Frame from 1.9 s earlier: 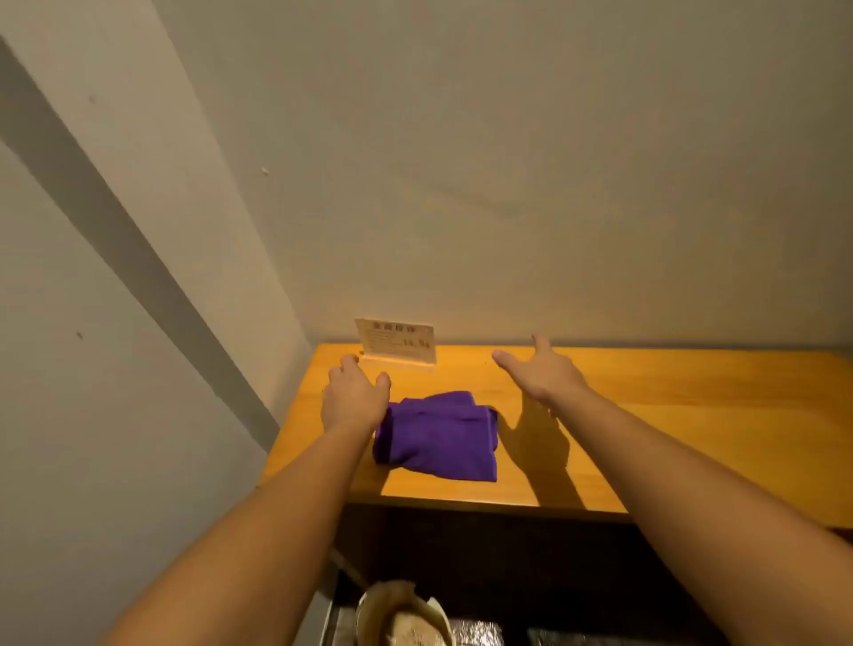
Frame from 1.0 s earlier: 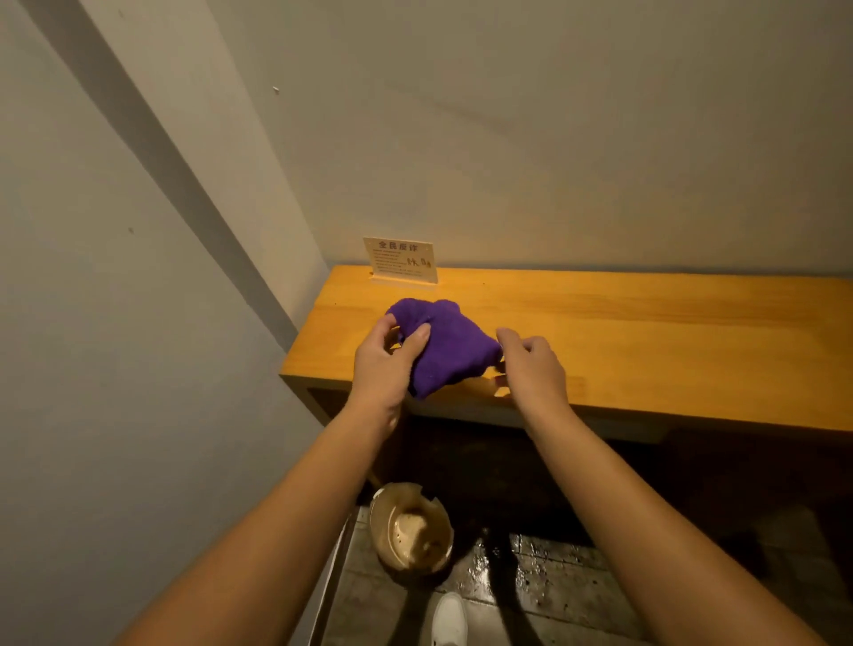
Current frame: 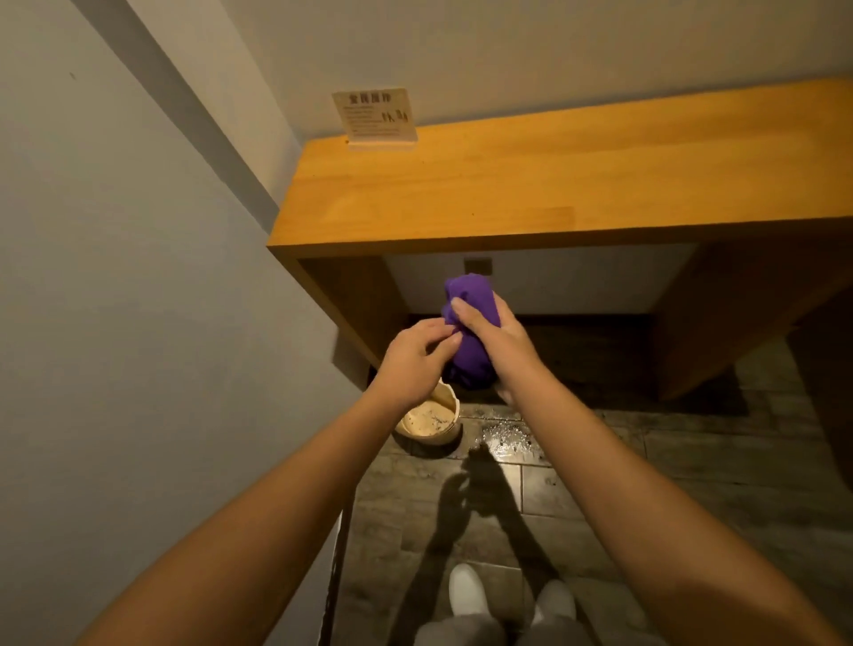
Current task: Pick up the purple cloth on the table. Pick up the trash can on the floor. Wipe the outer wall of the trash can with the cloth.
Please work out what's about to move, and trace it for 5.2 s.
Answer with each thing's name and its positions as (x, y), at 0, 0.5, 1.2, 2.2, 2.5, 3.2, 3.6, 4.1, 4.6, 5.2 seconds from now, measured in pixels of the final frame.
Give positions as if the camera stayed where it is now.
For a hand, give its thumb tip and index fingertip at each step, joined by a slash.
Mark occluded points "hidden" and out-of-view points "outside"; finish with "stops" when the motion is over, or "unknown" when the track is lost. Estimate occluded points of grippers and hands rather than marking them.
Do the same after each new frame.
purple cloth: (471, 328) (498, 380) (495, 393) (456, 400) (496, 415) (496, 413) (496, 416) (477, 401) (511, 409) (489, 407)
beige plastic trash can: (431, 414) (431, 414) (426, 411) (462, 420) (456, 415) (459, 410) (458, 412) (469, 417) (462, 417) (460, 413)
left hand: (455, 336)/(463, 330) (437, 413)/(423, 398) (444, 427)/(443, 420) (446, 400)/(453, 406) (440, 407)/(446, 419) (452, 397)/(452, 408) (444, 404)/(447, 416) (472, 396)/(479, 391) (443, 400)/(441, 398) (448, 400)/(456, 402)
right hand: (452, 303)/(469, 291) (504, 363)/(505, 362) (501, 379)/(501, 372) (451, 399)/(451, 382) (497, 405)/(498, 405) (494, 401)/(493, 396) (497, 403)/(498, 401) (480, 391)/(477, 379) (507, 407)/(510, 398) (486, 407)/(488, 396)

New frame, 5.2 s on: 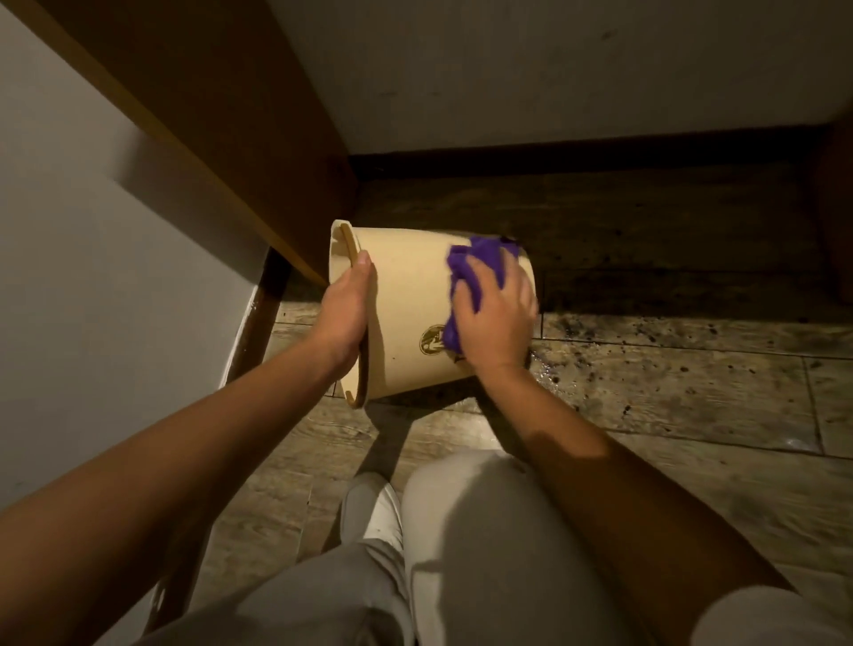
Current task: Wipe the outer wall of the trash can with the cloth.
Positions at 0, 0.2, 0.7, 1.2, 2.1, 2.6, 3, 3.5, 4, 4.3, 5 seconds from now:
purple cloth: (475, 286) (513, 308) (427, 275) (509, 309) (543, 314) (509, 382) (542, 354) (462, 274) (508, 306) (550, 306) (547, 268)
beige plastic trash can: (420, 313) (417, 320) (433, 301) (423, 323) (433, 331) (437, 323) (445, 310) (438, 329) (430, 322) (450, 316) (452, 302)
left hand: (364, 255)/(389, 265) (351, 247)/(363, 263) (383, 247)/(413, 257) (381, 275)/(388, 283) (363, 282)/(381, 301) (373, 277)/(387, 311) (403, 295)/(409, 304) (412, 259)/(422, 272) (367, 258)/(372, 269) (396, 235)/(402, 249) (409, 222)/(419, 229)
right hand: (465, 283)/(473, 265) (524, 286)/(532, 273) (416, 274)/(424, 246) (516, 287)/(525, 272) (547, 295)/(559, 276) (494, 387)/(502, 363) (541, 329)/(545, 312) (465, 239)/(468, 223) (505, 294)/(513, 285) (553, 285)/(566, 269) (549, 251)/(566, 228)

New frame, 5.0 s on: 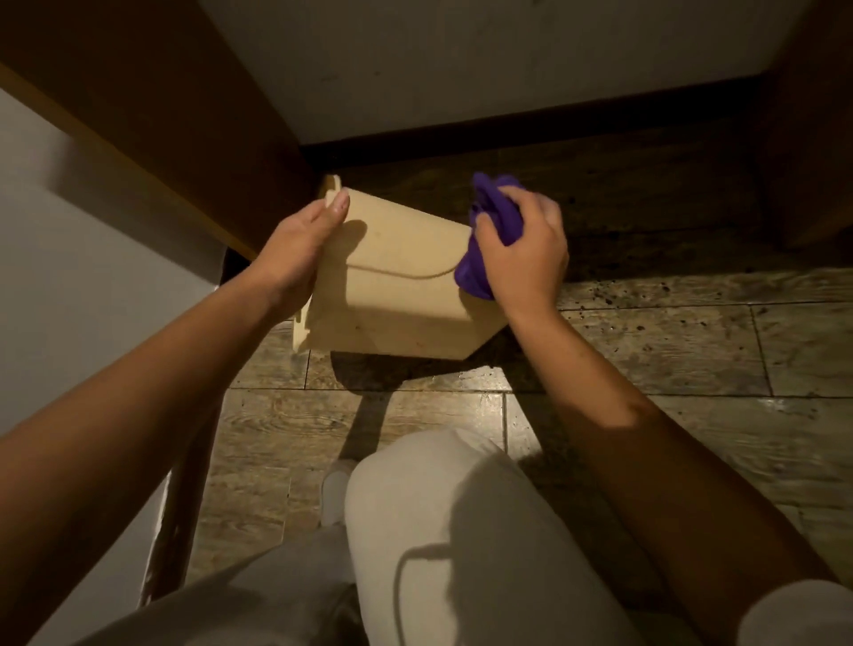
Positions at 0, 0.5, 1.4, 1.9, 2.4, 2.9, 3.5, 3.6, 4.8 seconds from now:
purple cloth: (486, 236) (421, 256) (494, 302) (433, 269) (479, 247) (519, 271) (481, 278) (491, 281) (387, 278)
beige plastic trash can: (396, 277) (388, 283) (408, 301) (405, 308) (412, 292) (408, 281) (395, 297) stops
left hand: (340, 199)/(357, 207) (363, 236)/(383, 249) (323, 278)/(339, 314) (355, 283)/(350, 317) (396, 222)/(415, 257) (402, 238)/(424, 225) (324, 207)/(348, 233) (320, 206)/(344, 232) (344, 253)/(378, 268)
right hand: (485, 217)/(502, 194) (418, 241)/(427, 222) (489, 266)/(495, 272) (431, 236)/(433, 230) (485, 216)/(491, 199) (527, 241)/(539, 229) (476, 271)/(492, 253) (496, 265)/(512, 254) (376, 301)/(378, 268)

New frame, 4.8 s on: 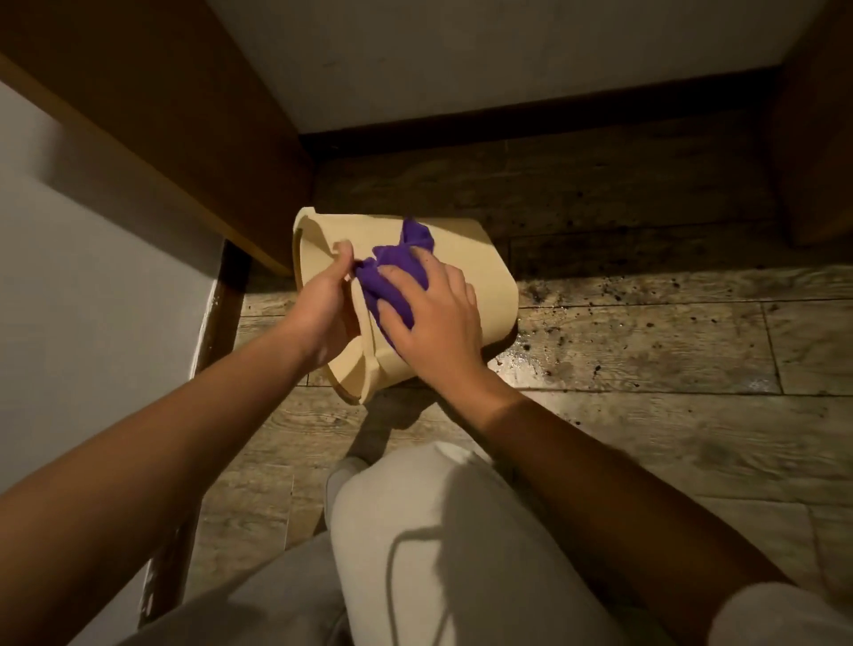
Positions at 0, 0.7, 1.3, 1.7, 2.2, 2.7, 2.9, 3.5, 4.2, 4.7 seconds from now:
purple cloth: (397, 276) (471, 276) (490, 312) (364, 259) (438, 262) (465, 326) (432, 264) (381, 326) (319, 255) (368, 326)
beige plastic trash can: (400, 300) (381, 303) (377, 300) (358, 304) (354, 308) (343, 312) (338, 301) (278, 296) (294, 295) (288, 304)
left hand: (354, 250)/(387, 265) (358, 294)/(369, 291) (316, 234)/(337, 254) (287, 231)/(349, 247) (263, 272)/(291, 280) (249, 256)/(277, 268) (288, 259)/(300, 265) (303, 239)/(295, 236) (291, 255)/(323, 258) (217, 246)/(250, 257)
right hand: (387, 300)/(388, 266) (479, 249)/(487, 231) (493, 292)/(507, 276) (356, 242)/(360, 214) (430, 266)/(439, 244) (459, 300)/(461, 286) (426, 237)/(428, 219) (346, 295)/(358, 276) (308, 231)/(314, 207) (359, 362)/(358, 328)

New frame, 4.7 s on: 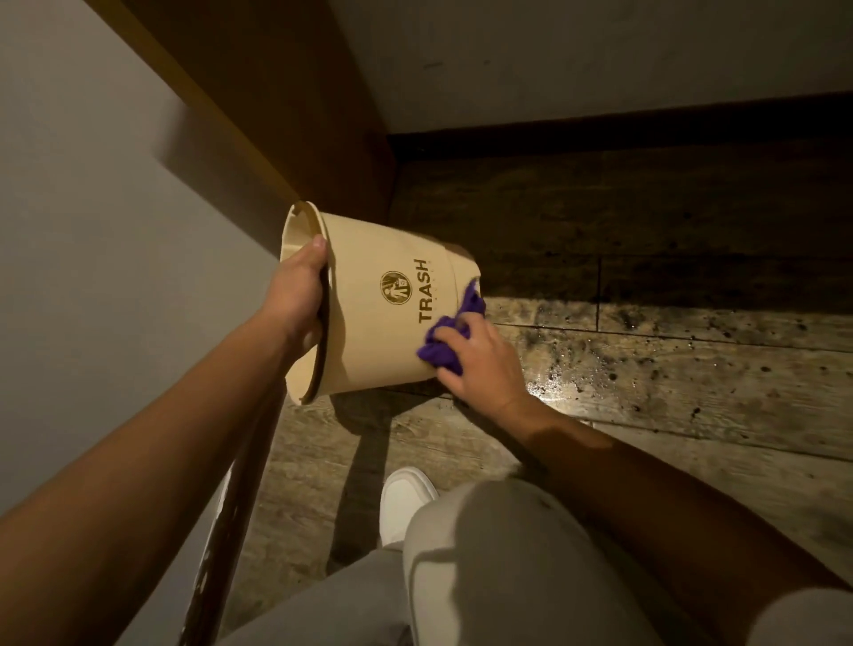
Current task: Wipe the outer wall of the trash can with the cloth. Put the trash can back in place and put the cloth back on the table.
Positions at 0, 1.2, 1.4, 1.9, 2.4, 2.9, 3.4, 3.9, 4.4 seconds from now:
purple cloth: (450, 334) (436, 265) (387, 255) (474, 296) (451, 357) (458, 363) (384, 183) hidden hidden
beige plastic trash can: (377, 304) (345, 293) (341, 288) (360, 284) (361, 279) (321, 282) (318, 302) stops
left hand: (321, 239)/(348, 252) (346, 321)/(357, 316) (343, 299)/(356, 295) (321, 284)/(336, 284) (307, 270)/(324, 270) (343, 336)/(351, 331) (198, 64)/(255, 144) unknown
right hand: (437, 371)/(439, 335) (432, 238)/(445, 213) (383, 231)/(401, 196) (472, 280)/(490, 261) (436, 385)/(441, 353) (416, 342)/(418, 308) (310, 155)/(335, 23) unknown

